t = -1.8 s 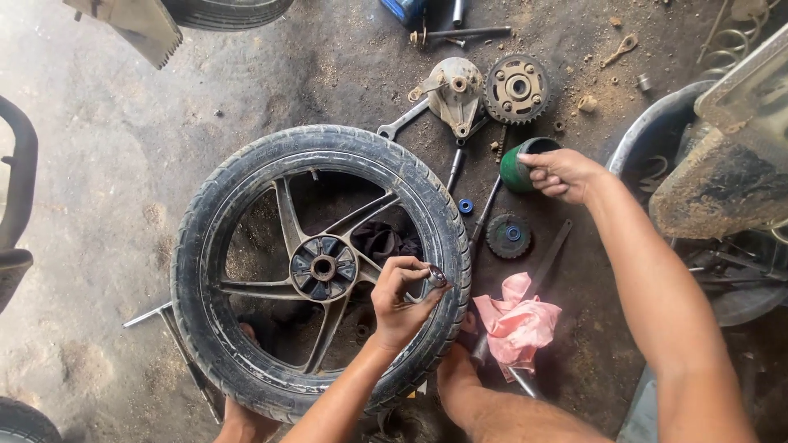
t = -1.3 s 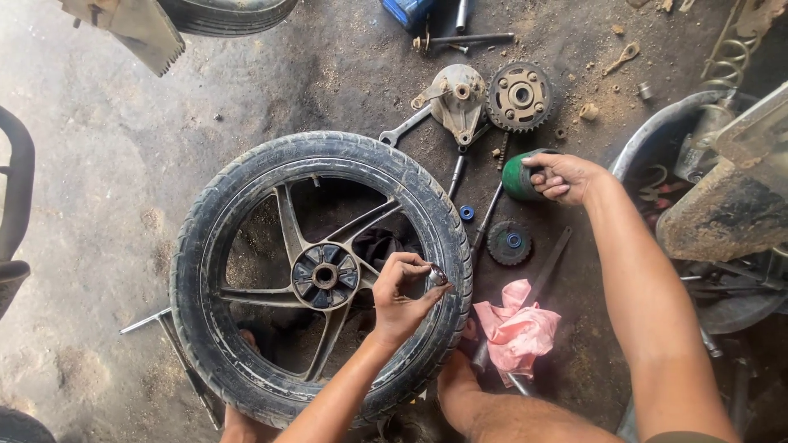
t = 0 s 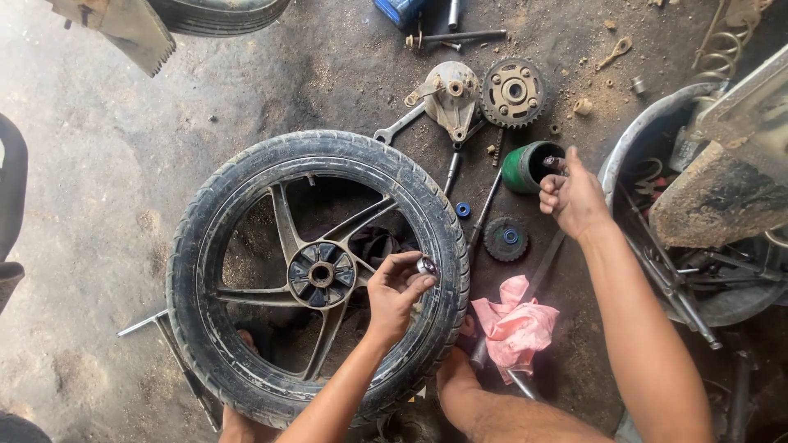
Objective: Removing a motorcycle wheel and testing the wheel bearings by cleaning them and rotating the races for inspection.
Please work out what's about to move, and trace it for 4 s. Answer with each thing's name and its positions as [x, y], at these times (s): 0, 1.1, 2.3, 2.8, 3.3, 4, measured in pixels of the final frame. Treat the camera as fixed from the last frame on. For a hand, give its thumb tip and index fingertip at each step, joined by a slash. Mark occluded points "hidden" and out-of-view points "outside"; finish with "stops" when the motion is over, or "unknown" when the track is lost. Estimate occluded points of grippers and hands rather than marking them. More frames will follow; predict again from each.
small ball bearing: [426, 266] [438, 296] [445, 302] [434, 292] stops
left hand: [432, 278]/[417, 259] [422, 282]/[445, 287] [428, 283]/[447, 300] [421, 285]/[442, 288] [428, 300]/[432, 286] [430, 308]/[423, 286]
right hand: [574, 147]/[556, 166] [471, 342]/[450, 285] [487, 348]/[447, 282] [495, 353]/[456, 303] [464, 375]/[436, 292] [490, 341]/[434, 301]

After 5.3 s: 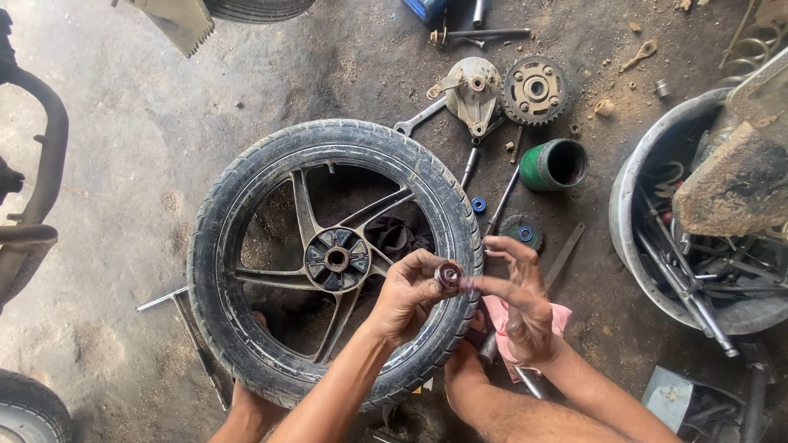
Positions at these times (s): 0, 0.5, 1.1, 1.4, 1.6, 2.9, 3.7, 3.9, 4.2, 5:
small ball bearing: [448, 274] [449, 276] [456, 289] [449, 278] [444, 272] [445, 274] [442, 265] [445, 267] [442, 269] [435, 258]
left hand: [442, 289]/[442, 266] [440, 281]/[445, 266] [438, 278]/[455, 278] [440, 282]/[443, 266] [443, 295]/[428, 268] [440, 295]/[432, 268] [445, 276]/[427, 261] [449, 279]/[430, 263] [448, 285]/[427, 267] [443, 270]/[422, 256]
right hand: [512, 320]/[469, 281] [500, 336]/[459, 287] [513, 319]/[465, 280] [507, 328]/[465, 280] [515, 321]/[461, 287] [525, 297]/[462, 272] [465, 325]/[462, 265] [459, 327]/[455, 261] [484, 339]/[461, 280] [471, 317]/[467, 264]

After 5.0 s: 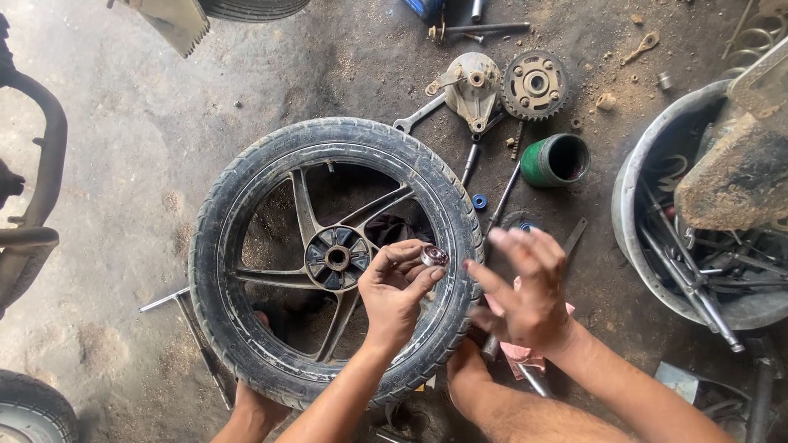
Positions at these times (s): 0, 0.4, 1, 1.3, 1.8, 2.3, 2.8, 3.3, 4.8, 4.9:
small ball bearing: [433, 256] [444, 270] [434, 263] [428, 260] [443, 271] [438, 268] [446, 273] [441, 271] [440, 261] [446, 264]
left hand: [442, 268]/[421, 254] [449, 287]/[427, 267] [438, 276]/[425, 272] [439, 273]/[414, 263] [449, 285]/[430, 265] [426, 269]/[435, 254] [428, 267]/[447, 265] [423, 265]/[442, 260] [436, 272]/[432, 252] [440, 275]/[436, 254]
right hand: [470, 315]/[466, 261] [505, 304]/[449, 256] [484, 318]/[439, 261] [515, 304]/[460, 253] [467, 332]/[448, 258] [488, 324]/[445, 262] [498, 318]/[447, 258] [504, 328]/[449, 265] [524, 238]/[536, 213] [524, 237]/[534, 211]

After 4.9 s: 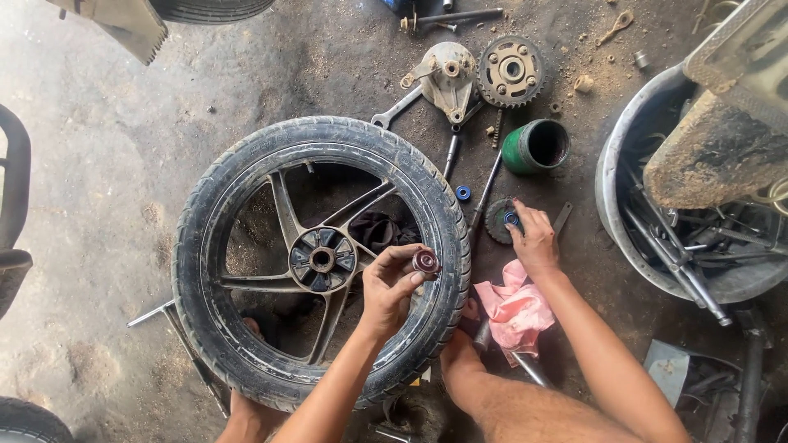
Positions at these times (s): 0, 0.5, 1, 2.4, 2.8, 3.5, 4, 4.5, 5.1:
green grease jar: [536, 146] [536, 146] [536, 146] [536, 146] [536, 146] [536, 146] [536, 146] [537, 147] [517, 183]
small ball bearing: [426, 261] [427, 266] [421, 265] [430, 266] [427, 268] [430, 261] [507, 227] stops
blue bearing seal: [511, 218] [461, 233] [378, 279] [422, 265] [420, 267] [427, 259] [507, 227] stops
left hand: [420, 272]/[415, 252] [421, 278]/[420, 255] [418, 278]/[415, 253] [426, 267]/[425, 256] [425, 267]/[424, 260] [433, 266]/[428, 259] [462, 293]/[456, 267] [453, 286]/[451, 264] [416, 254]/[421, 228]
right hand: [508, 227]/[516, 201] [473, 233]/[482, 231] [431, 280]/[422, 277] [435, 269]/[438, 253] [432, 268]/[436, 256] [437, 266]/[443, 251] [515, 227]/[518, 221] [520, 176]/[572, 115] [500, 216]/[553, 148]

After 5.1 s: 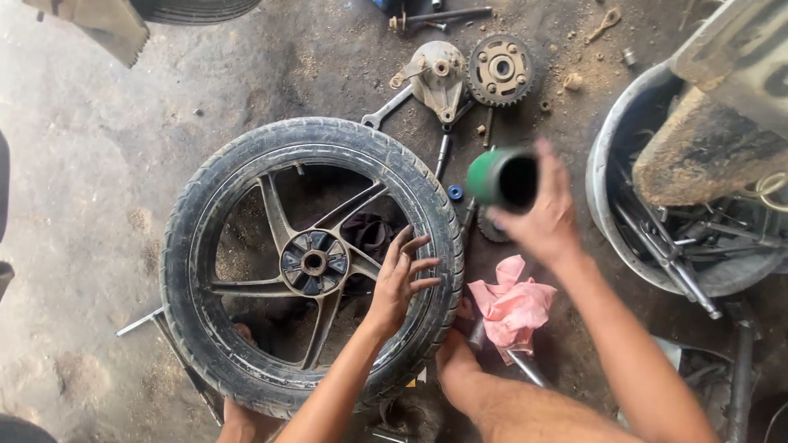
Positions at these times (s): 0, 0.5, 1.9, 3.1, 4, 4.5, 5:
green grease jar: [505, 180] [530, 146] stops
small ball bearing: [454, 192] hidden [423, 269] [414, 261] [423, 267] [433, 271] [447, 260]
blue bearing seal: [454, 192] hidden [423, 269] [417, 261] [424, 267] [434, 269] [462, 249]
hacksaw blade: [543, 224] [551, 215] [501, 285] [527, 295] [507, 288] [465, 287] [493, 265]
left hand: [406, 254]/[410, 228] [465, 199]/[466, 194] [426, 285]/[424, 254] [419, 274]/[410, 247] [423, 279]/[424, 252] [437, 279]/[437, 259] [452, 265]/[446, 250]
right hand: [489, 213]/[540, 143] [536, 216]/[570, 204] [450, 275]/[444, 258] [442, 277]/[436, 257] [441, 279]/[440, 260] [441, 283]/[433, 258] [479, 248]/[483, 235]

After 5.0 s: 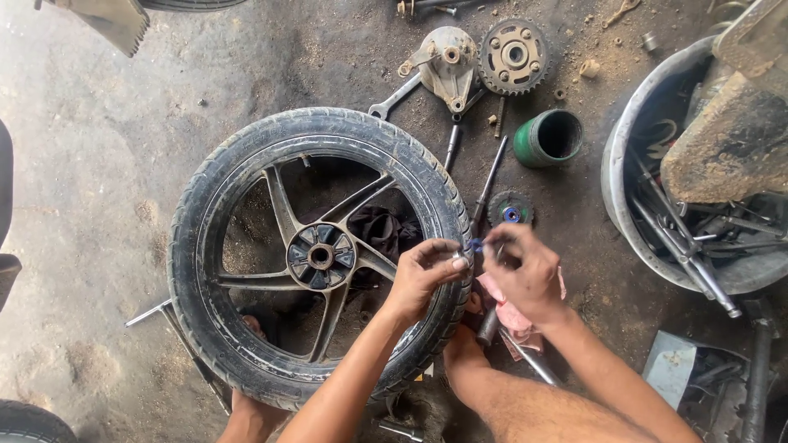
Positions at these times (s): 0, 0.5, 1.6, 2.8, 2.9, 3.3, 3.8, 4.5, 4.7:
green grease jar: [548, 138] [548, 138] [528, 156] [414, 252] [416, 251] [433, 238] [546, 158] stops
small ball bearing: [459, 256] [466, 220] [456, 219] [456, 219] [456, 219] [456, 219] [456, 219] [437, 242] [439, 250]
blue bearing seal: [475, 245] [516, 216] stops
hacksaw blade: [507, 262] [549, 269] hidden [547, 250] stops
left hand: [465, 261]/[458, 245] [470, 230]/[459, 220] [456, 234]/[438, 204] [373, 258]/[422, 206] [373, 256]/[421, 206] [401, 244]/[424, 191] [450, 221]/[441, 193] [446, 255]/[435, 220] [443, 267]/[429, 230]
right hand: [493, 244]/[498, 230] [529, 216]/[538, 208] [520, 201]/[549, 129] [432, 325]/[435, 302] [433, 325]/[434, 296] [462, 284]/[515, 198] [526, 179]/[586, 117] [484, 261]/[467, 233] [479, 273]/[458, 240]

